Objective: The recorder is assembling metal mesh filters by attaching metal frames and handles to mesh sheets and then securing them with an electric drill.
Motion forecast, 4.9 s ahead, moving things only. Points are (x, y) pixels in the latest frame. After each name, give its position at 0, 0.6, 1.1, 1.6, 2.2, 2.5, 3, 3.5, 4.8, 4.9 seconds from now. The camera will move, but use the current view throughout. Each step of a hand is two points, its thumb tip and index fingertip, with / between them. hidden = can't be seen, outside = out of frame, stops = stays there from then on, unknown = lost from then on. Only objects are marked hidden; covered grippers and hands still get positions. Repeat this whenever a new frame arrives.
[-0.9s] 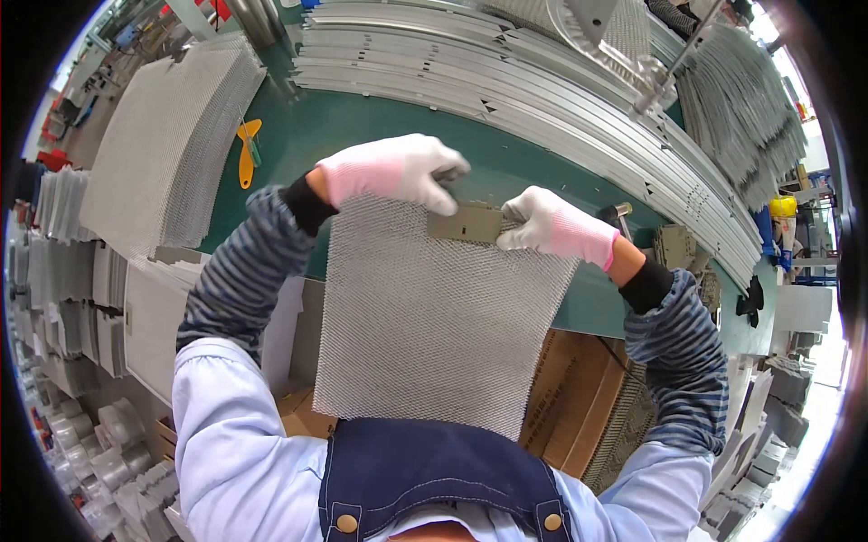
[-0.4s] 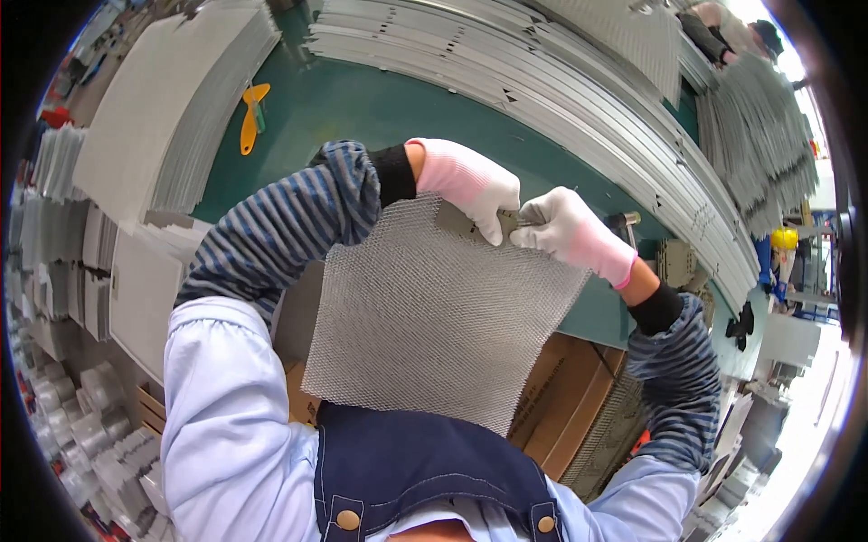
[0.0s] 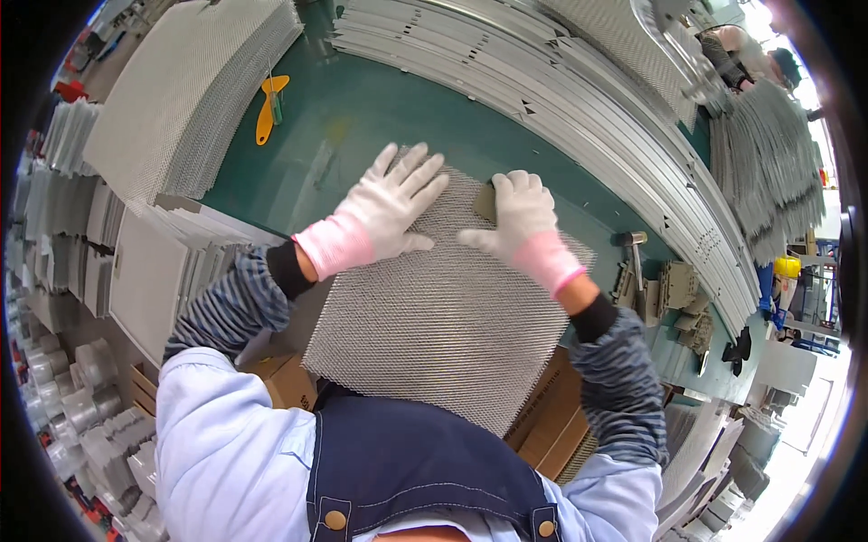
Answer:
silver metal mesh sheet: (441, 301) (453, 295) (457, 307) (472, 318) (455, 305) (435, 310) (441, 307) (440, 293) (436, 249) (436, 242)
olive-gray handle plate: (499, 207) (506, 219) (510, 233) (530, 252) (517, 238) (515, 252) (488, 210) (475, 208) (527, 281) (525, 279)
left hand: (425, 237)/(443, 176) (378, 149)/(368, 122) (361, 155)/(376, 158) (376, 170)/(395, 162) (382, 157)/(395, 160) (390, 165)/(406, 170) (460, 202)/(470, 181) (434, 221)/(450, 171) (379, 344)/(400, 333) (379, 339)/(404, 322)
right hand: (467, 236)/(498, 182) (516, 199)/(514, 156) (655, 203)/(656, 193) (551, 263)/(534, 218) (512, 259)/(520, 250) (496, 280)/(504, 265) (488, 244)/(504, 217) (457, 243)/(482, 183) (543, 297)/(537, 290) (541, 297)/(536, 286)

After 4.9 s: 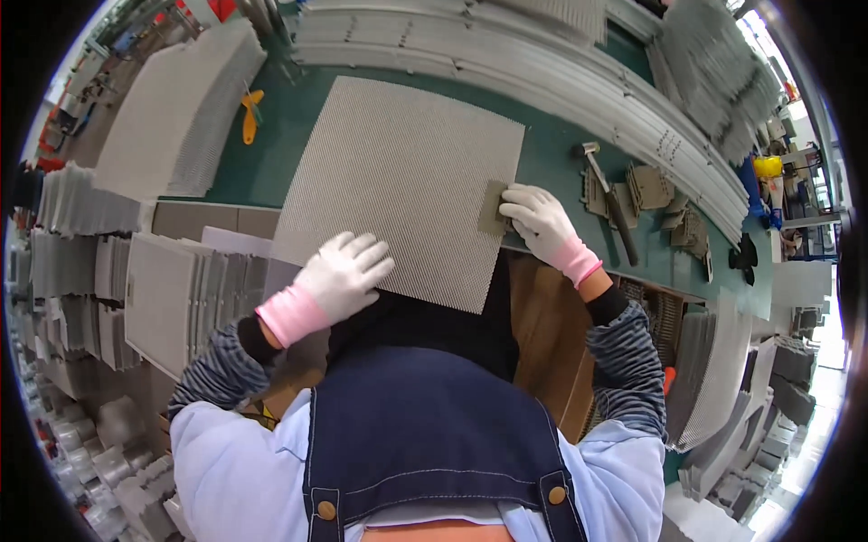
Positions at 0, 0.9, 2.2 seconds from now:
left hand: (372, 285)/(390, 260) (266, 108)/(258, 107) (446, 217)/(459, 190)
right hand: (516, 222)/(506, 211) (521, 231)/(496, 211) (505, 226)/(487, 198)

